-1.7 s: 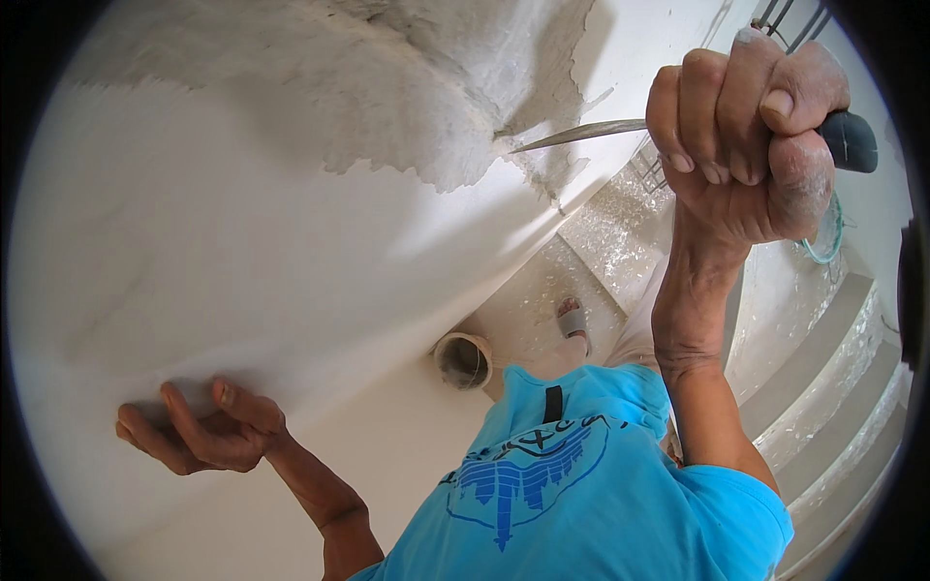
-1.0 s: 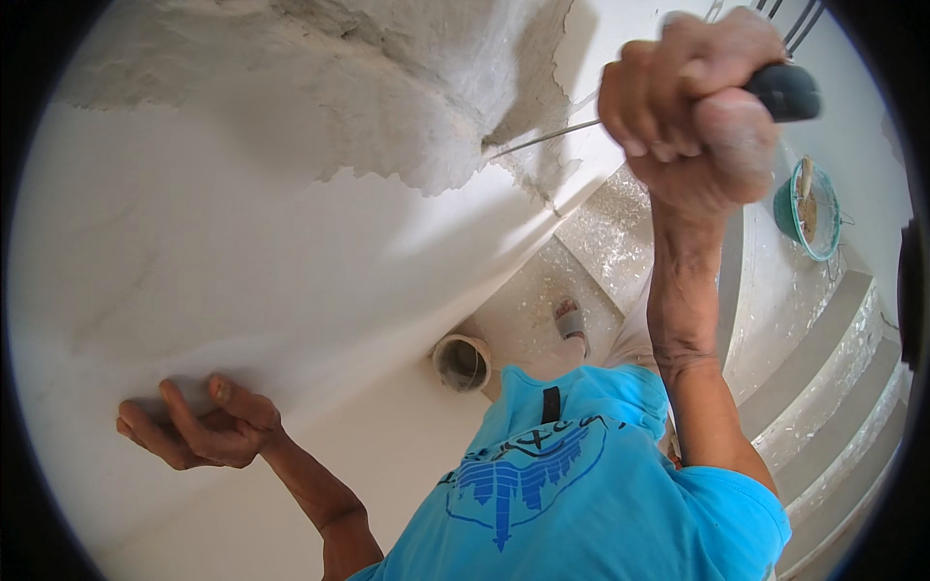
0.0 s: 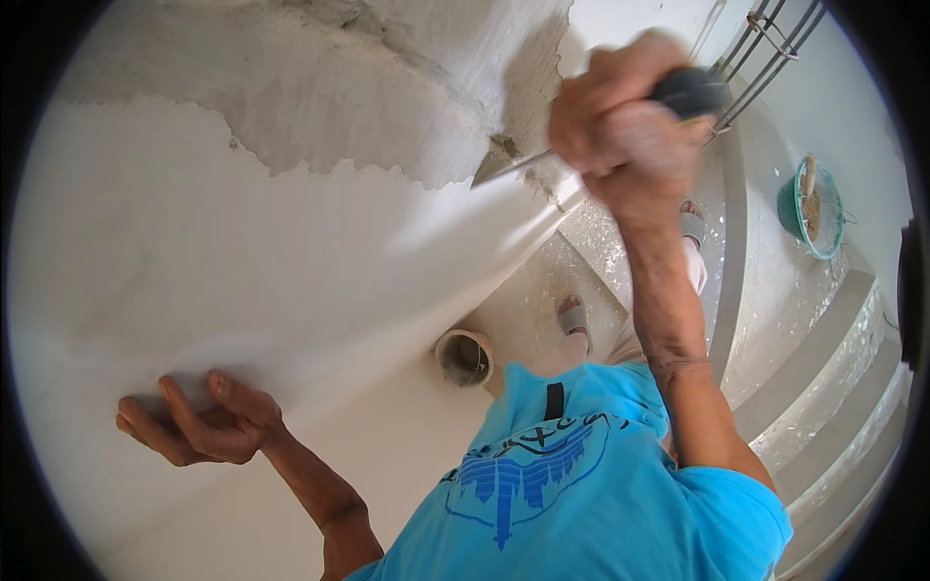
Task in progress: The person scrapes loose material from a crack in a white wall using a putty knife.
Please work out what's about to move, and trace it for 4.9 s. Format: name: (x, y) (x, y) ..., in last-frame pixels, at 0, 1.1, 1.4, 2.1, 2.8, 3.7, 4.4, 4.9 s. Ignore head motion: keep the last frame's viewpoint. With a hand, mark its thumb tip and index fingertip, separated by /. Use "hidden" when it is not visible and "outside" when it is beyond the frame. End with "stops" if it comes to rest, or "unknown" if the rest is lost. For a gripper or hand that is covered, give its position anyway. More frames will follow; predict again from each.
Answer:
putty knife with black and yellow handle: (578, 141) (614, 134) (637, 121) (654, 109) (593, 134) (605, 139) (622, 112) (578, 139)
right hand: (614, 120)/(601, 99) (675, 112)/(660, 102) (729, 115)/(703, 90) (715, 90)/(701, 63) (667, 109)/(646, 96) (644, 124)/(627, 107) (737, 101)/(712, 69) (633, 97)/(625, 88)

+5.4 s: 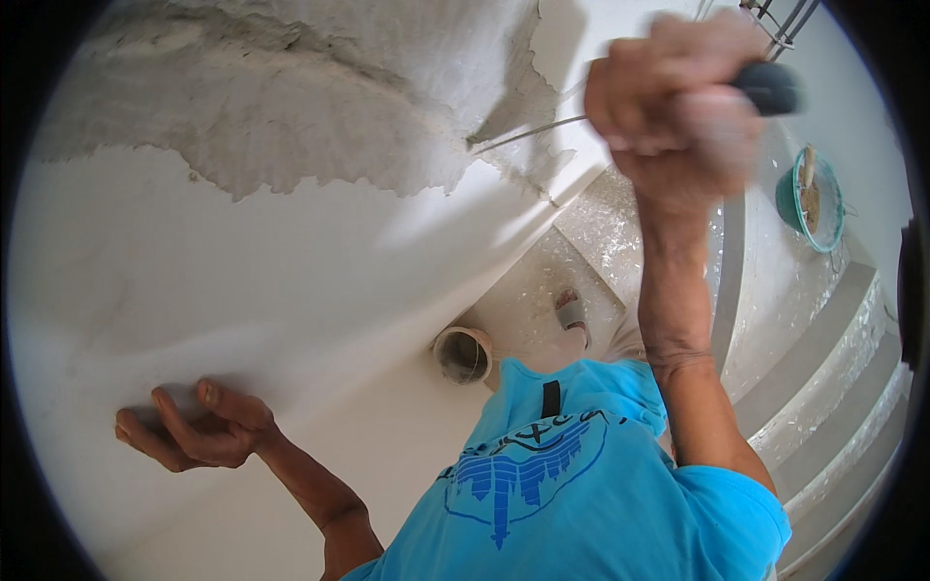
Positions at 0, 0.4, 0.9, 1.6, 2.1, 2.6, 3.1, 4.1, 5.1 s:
putty knife with black and yellow handle: (613, 112) (580, 117) (631, 102) (591, 125) (544, 157) (570, 156) (580, 142) (614, 115) (588, 125)
right hand: (690, 111)/(666, 74) (654, 91)/(643, 63) (717, 88)/(696, 59) (648, 112)/(631, 108) (589, 135)/(584, 125) (640, 151)/(617, 138) (660, 144)/(640, 125) (702, 123)/(686, 98) (645, 95)/(642, 74)

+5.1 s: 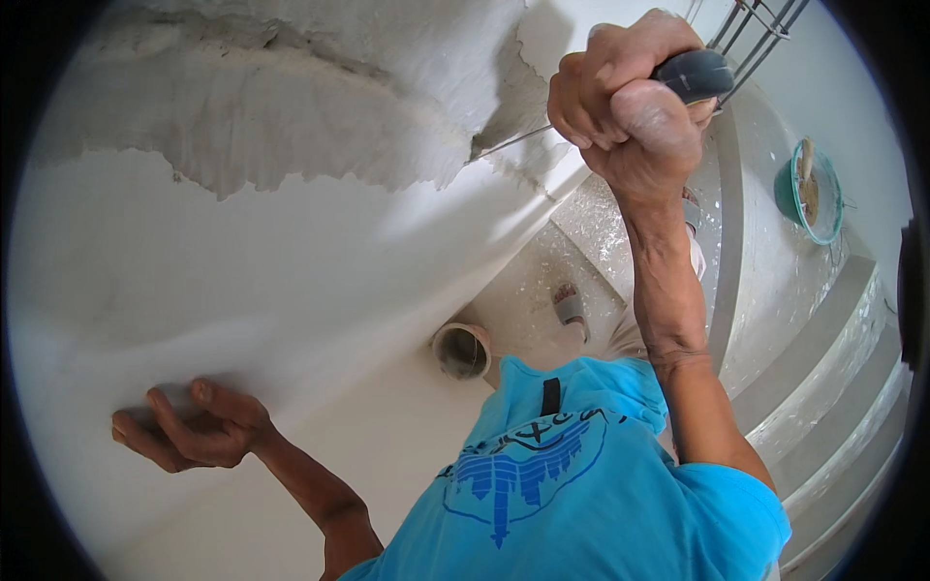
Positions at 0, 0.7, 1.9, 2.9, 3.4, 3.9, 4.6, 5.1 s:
putty knife with black and yellow handle: (575, 116) (584, 119) (494, 174) (551, 124) (542, 123) (587, 104) (588, 95) (600, 106)
right hand: (634, 83)/(631, 63) (649, 94)/(637, 77) (487, 162)/(493, 153) (585, 81)/(567, 74) (608, 103)/(576, 88) (719, 93)/(673, 77) (672, 68)/(658, 41) (662, 80)/(658, 68)

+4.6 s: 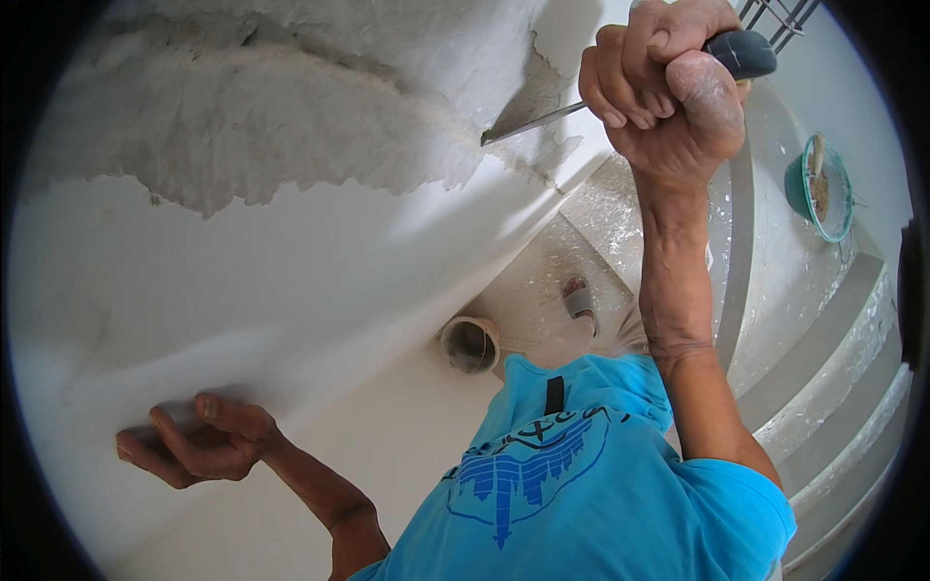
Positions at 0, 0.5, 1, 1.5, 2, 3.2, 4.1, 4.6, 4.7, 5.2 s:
putty knife with black and yellow handle: (607, 96) (622, 109) (580, 133) (614, 139) (578, 146) (594, 246) (622, 275) (617, 261) (613, 261) (609, 278)
left hand: (193, 404)/(148, 402) (194, 410)/(150, 410) (194, 407)/(152, 405) (196, 413)/(153, 411) (195, 411)/(152, 409) (220, 416)/(184, 416) (607, 281)/(619, 302) (610, 272)/(619, 276) (598, 265)/(605, 261) (533, 258)/(541, 273)
right hand: (699, 69)/(683, 39) (691, 83)/(684, 68) (617, 132)/(598, 113) (685, 155)/(658, 116) (596, 139)/(599, 116) (588, 257)/(584, 239) (592, 381)/(580, 382) (635, 295)/(615, 275) (632, 293)/(617, 280) (625, 297)/(610, 290)

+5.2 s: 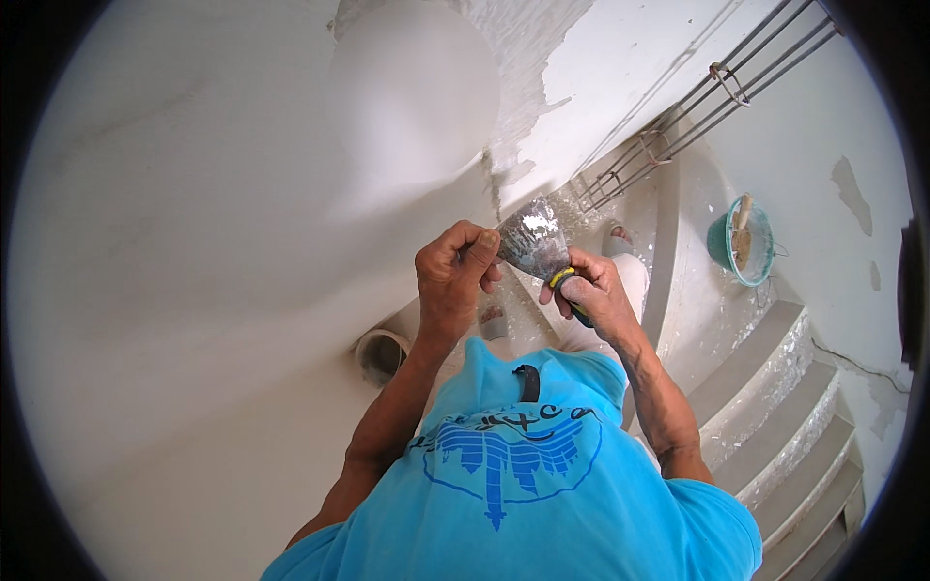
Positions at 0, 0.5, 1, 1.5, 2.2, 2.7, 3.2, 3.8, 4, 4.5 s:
putty knife with black and yellow handle: (554, 263) (575, 206) (553, 134) (547, 192) (547, 212) (564, 197) (578, 169) (584, 132) (585, 134) (554, 128)
left hand: (493, 235)/(496, 251) (432, 237)/(444, 257) (214, 366)/(207, 345) (418, 282)/(417, 273) (497, 217)/(514, 211) (511, 220)/(529, 215) (557, 275)/(570, 244) (111, 311)/(78, 297) (120, 291)/(91, 278) (105, 309)/(82, 297)
right hand: (566, 281)/(550, 279) (587, 219)/(582, 210) (560, 142)/(569, 129) (550, 194)/(555, 210) (587, 249)/(570, 227) (639, 207)/(617, 160) (653, 130)/(647, 113) (635, 104)/(617, 93) (634, 104)/(614, 94) (609, 100)/(584, 92)

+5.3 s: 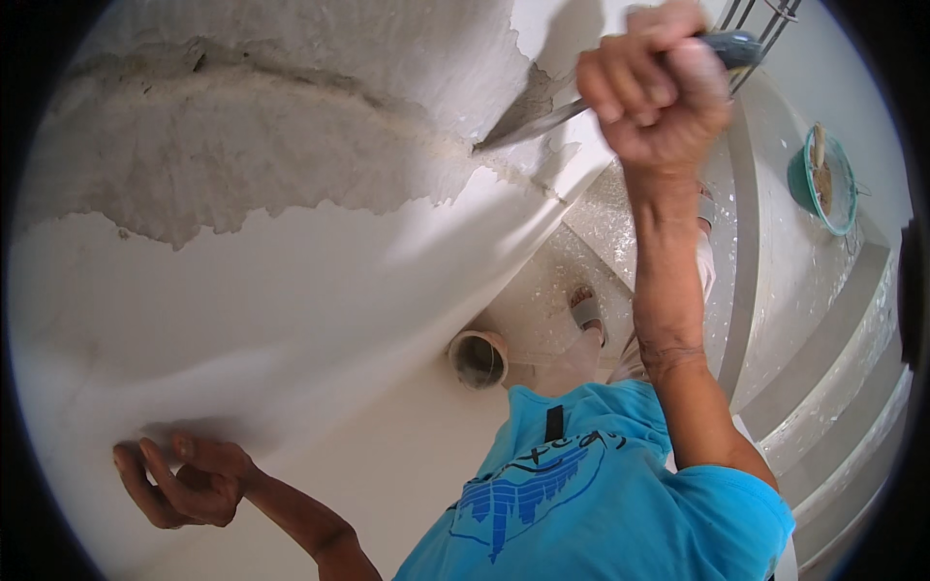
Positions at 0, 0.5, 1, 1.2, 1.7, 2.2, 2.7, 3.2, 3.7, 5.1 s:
putty knife with black and yellow handle: (599, 97) (546, 147) (606, 115) (533, 159) (559, 129) (584, 112) (571, 138) (624, 107) (596, 121) (543, 173)
right hand: (723, 53)/(703, 47) (599, 88)/(571, 93) (687, 77)/(666, 83) (583, 111)/(558, 114) (670, 66)/(646, 65) (713, 75)/(677, 63) (642, 86)/(614, 82) (694, 90)/(669, 81) (703, 96)/(678, 84) (582, 135)/(569, 136)

